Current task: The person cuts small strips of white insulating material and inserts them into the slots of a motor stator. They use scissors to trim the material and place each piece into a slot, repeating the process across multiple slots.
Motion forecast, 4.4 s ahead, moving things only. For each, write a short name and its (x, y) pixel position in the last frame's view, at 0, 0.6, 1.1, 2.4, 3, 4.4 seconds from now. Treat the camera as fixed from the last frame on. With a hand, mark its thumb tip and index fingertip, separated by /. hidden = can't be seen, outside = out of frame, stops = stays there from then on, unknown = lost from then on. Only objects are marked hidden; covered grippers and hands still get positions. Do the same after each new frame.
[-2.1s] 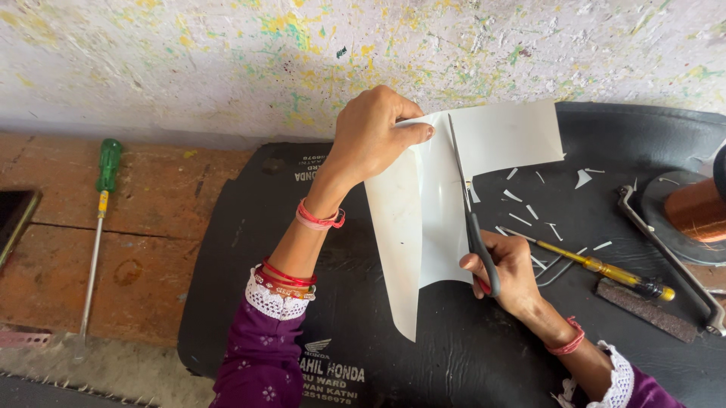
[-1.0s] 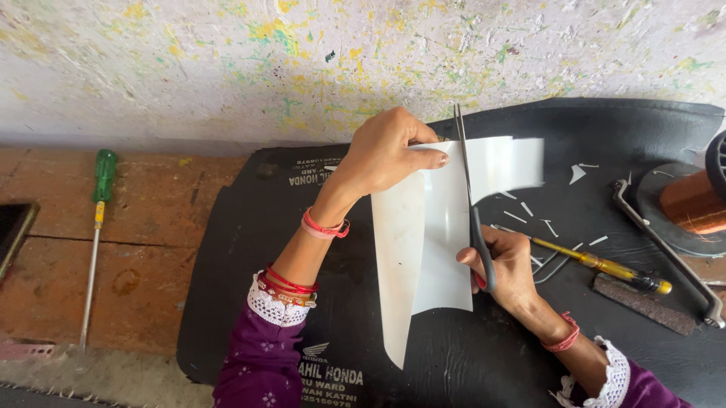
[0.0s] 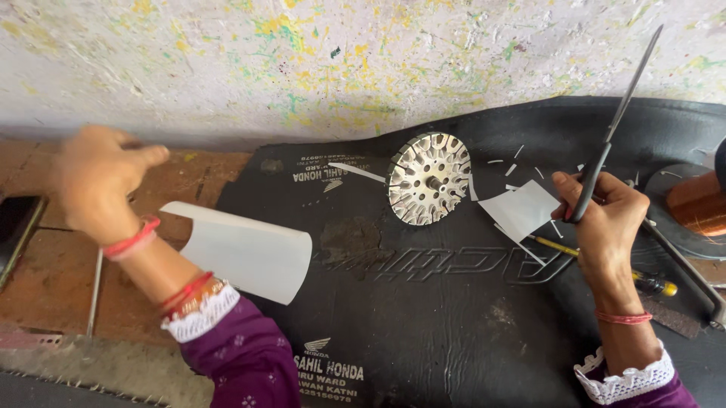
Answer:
black scissors with red-lined handles: (602, 147) (586, 163) (651, 154) (492, 199) (495, 197) (500, 195)
medium white insulation piece: (521, 210) (521, 210) (534, 181) (445, 119) (464, 133) (464, 131)
left hand: (161, 157)/(135, 151) (487, 244)/(474, 234) (508, 206)/(469, 209) (452, 118)/(448, 109) (470, 131)/(466, 126) (477, 133)/(473, 114)
right hand: (560, 177)/(561, 183) (560, 197)/(586, 193) (580, 184)/(591, 184) (470, 243)/(482, 223) (478, 246)/(486, 239) (473, 245)/(493, 250)

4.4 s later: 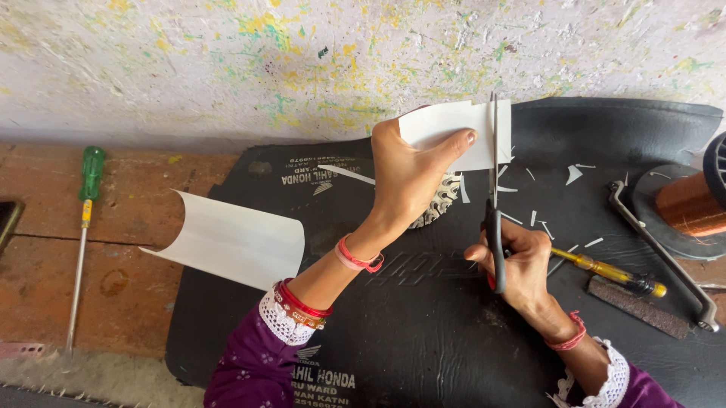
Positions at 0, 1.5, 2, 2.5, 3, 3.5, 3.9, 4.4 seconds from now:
black scissors with red-lined handles: (493, 198) (563, 167) (587, 159) (582, 172) (478, 202) (480, 201) stops
medium white insulation piece: (457, 134) (488, 203) (526, 182) (491, 129) (452, 77) (485, 115) (491, 119) (492, 120)
left hand: (470, 135)/(466, 116) (478, 206)/(493, 170) (488, 178)/(483, 161) (464, 160)/(484, 117) (434, 125)/(439, 67) (455, 153)/(474, 96) stops
right hand: (466, 250)/(486, 254) (511, 209)/(511, 209) (527, 198)/(530, 207) (518, 205)/(520, 207) (486, 255)/(465, 243) (481, 256)/(466, 245) (484, 255)/(471, 250) (481, 256)/(472, 256)

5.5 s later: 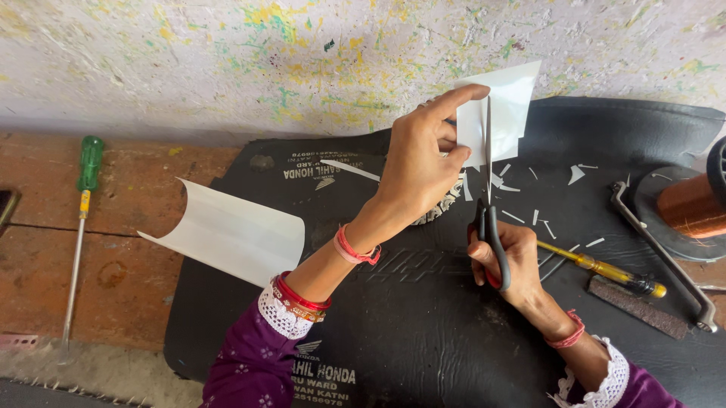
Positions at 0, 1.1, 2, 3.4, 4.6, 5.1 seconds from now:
black scissors with red-lined handles: (489, 196) (497, 193) (507, 188) (494, 196) (502, 192) (501, 192)
medium white insulation piece: (497, 113) (514, 131) (529, 146) (513, 211) stops
small white insulation rectangle: hidden hidden hidden (473, 131) (484, 153) (482, 154)
small creased white insulation rectangle: hidden hidden hidden (524, 130) (534, 153) (532, 154)
left hand: (462, 150)/(483, 85) (475, 162)/(491, 107) (486, 180)/(511, 138) (469, 134)/(471, 114) (493, 153)/(500, 140) (495, 157)/(500, 142)
right hand: (473, 249)/(478, 257) (472, 239)/(477, 246) (475, 232)/(480, 239) (480, 255)/(467, 227) (483, 250)/(473, 233) (480, 250)/(480, 247)

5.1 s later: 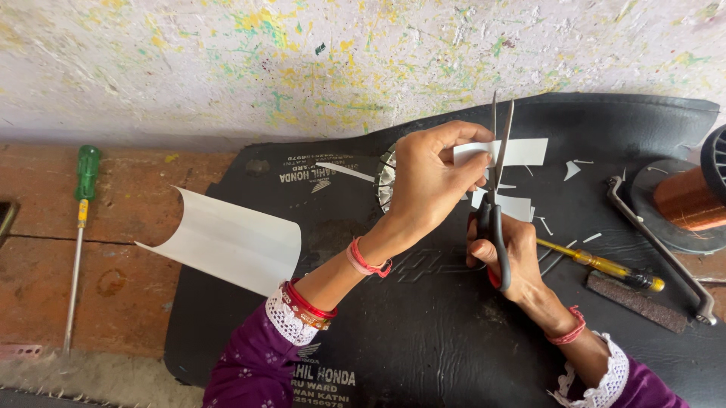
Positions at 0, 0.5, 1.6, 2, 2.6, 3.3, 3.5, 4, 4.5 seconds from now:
black scissors with red-lined handles: (495, 190) (494, 193) (479, 191) (478, 192) (547, 162) (562, 185) stops
small white insulation rectangle: (475, 153) (472, 151) (458, 148) (457, 149) (446, 146) (479, 200) (487, 192) (412, 172) (363, 153)
small creased white insulation rectangle: (525, 152) (522, 150) (502, 145) (498, 150) (481, 160) (481, 218) (482, 205) (499, 202) (517, 194)
left hand: (488, 155)/(492, 140) (483, 153)/(489, 137) (478, 150)/(502, 128) (475, 152)/(497, 130) (475, 158)/(488, 139) (478, 208)/(496, 187) (489, 205)/(497, 184) (411, 182)/(402, 176) (364, 179)/(356, 178)
right hand: (476, 250)/(477, 246) (470, 246)/(478, 250) (466, 242)/(467, 250) (467, 240)/(471, 254) (520, 196)/(541, 199) (529, 204)/(537, 193) (484, 219)/(483, 203) (505, 207)/(496, 205) (523, 202)/(525, 172)

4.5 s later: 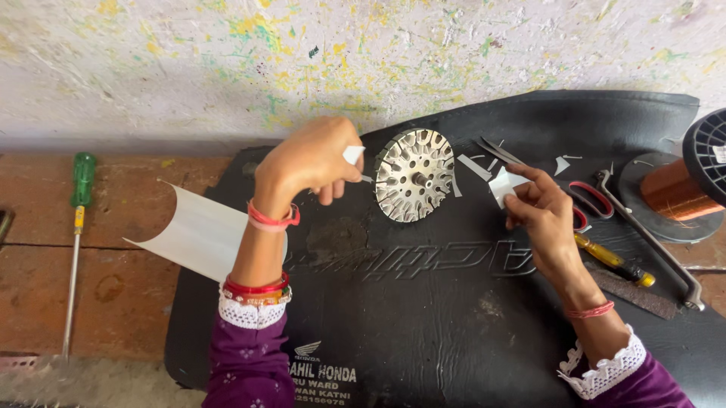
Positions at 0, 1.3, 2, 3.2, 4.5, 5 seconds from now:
small white insulation rectangle: (353, 154) (350, 192) stops
small creased white insulation rectangle: (503, 190) (474, 220) (470, 214) stops
left hand: (355, 179)/(347, 178) (460, 213)/(460, 204) (468, 225)/(462, 198) (461, 224)/(459, 204) (461, 230)/(458, 225) (469, 227)/(462, 205)
right hand: (509, 198)/(510, 170) (476, 205)/(478, 193) (477, 205)/(482, 199) (478, 215)/(473, 200) (490, 224)/(471, 201) (479, 211)/(478, 196)

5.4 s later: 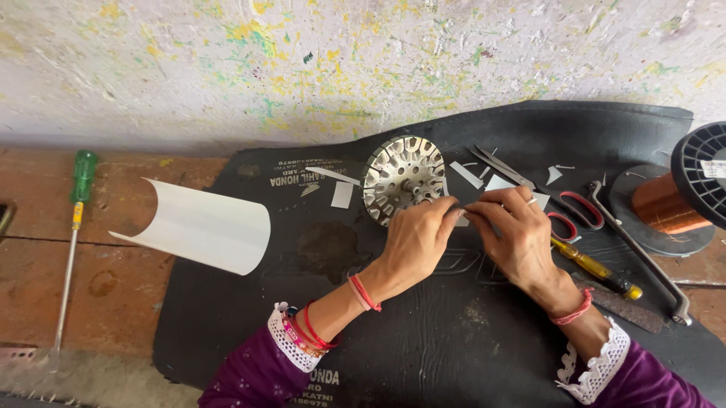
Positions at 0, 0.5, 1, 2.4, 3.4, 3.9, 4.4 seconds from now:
left hand: (463, 212)/(455, 202) (461, 215)/(463, 206) (460, 215)/(461, 212) (463, 219)/(459, 217) (450, 210)/(459, 200) (454, 221)/(457, 207) (449, 227)/(449, 219)
right hand: (473, 217)/(473, 206) (473, 220)/(475, 205) (472, 217)/(476, 209) (470, 221)/(473, 217) (489, 210)/(481, 198) (472, 223)/(470, 205) (468, 226)/(466, 216)

